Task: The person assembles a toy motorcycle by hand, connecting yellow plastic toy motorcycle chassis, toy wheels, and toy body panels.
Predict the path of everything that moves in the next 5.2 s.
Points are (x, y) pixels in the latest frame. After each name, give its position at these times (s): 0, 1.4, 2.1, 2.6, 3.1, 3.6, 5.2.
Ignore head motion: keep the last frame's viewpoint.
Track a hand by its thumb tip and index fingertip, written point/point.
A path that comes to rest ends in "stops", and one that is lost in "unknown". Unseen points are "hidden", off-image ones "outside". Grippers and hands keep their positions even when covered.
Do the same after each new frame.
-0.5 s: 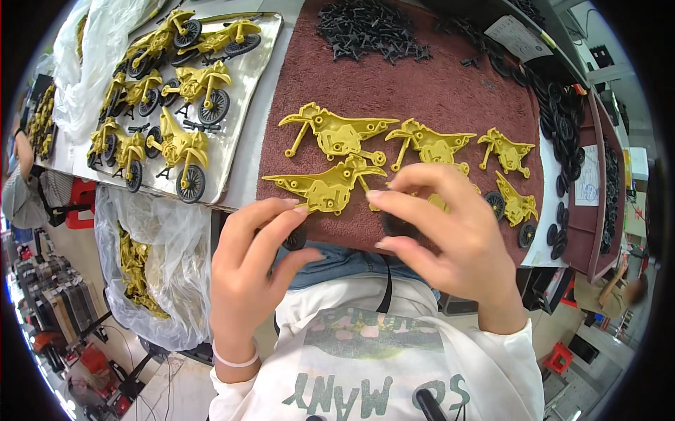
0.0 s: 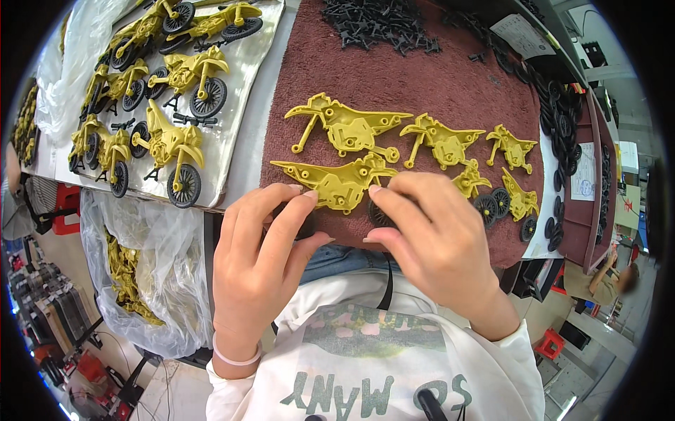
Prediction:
black spoked toy wheel: (298, 222) (288, 186) stops
black toy handlebar: hidden hidden hidden (457, 186) (374, 157) (366, 173) (343, 159)
small black toy kickstand: hidden hidden hidden (321, 195) (310, 232) (318, 231) (320, 220)
left hand: (312, 237)/(306, 198) (363, 51)/(354, 33) (356, 33)/(352, 19) (303, 197)/(304, 187) (308, 237)/(299, 246) (319, 237)/(305, 242) (311, 231)/(306, 238)
right hand: (386, 241)/(386, 193) (498, 137)/(504, 114) (484, 73)/(489, 63) (464, 209)/(448, 159) (389, 166)/(373, 150) (383, 184)/(356, 164) (402, 140)/(390, 139)

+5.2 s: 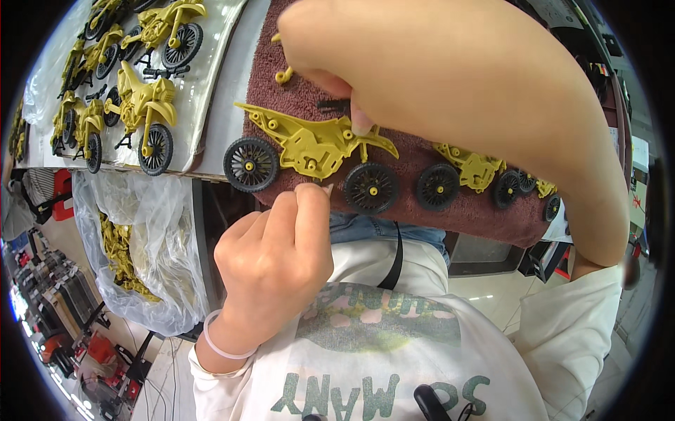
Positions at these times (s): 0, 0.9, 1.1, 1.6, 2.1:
yellow motorcycle body half: (285, 65) (344, 35) outside (351, 137) (319, 166)
black toy handlebar: (348, 106) (362, 106) stops
left hand: (309, 196)/(302, 205) (322, 198)/(310, 201) (326, 194)/(317, 205) (291, 215)/(253, 220) (298, 201)/(280, 136)
right hand: (427, 82)/(410, 82) (339, 32)/(350, 9) outside (403, 144)/(410, 149) (413, 169)/(367, 172)

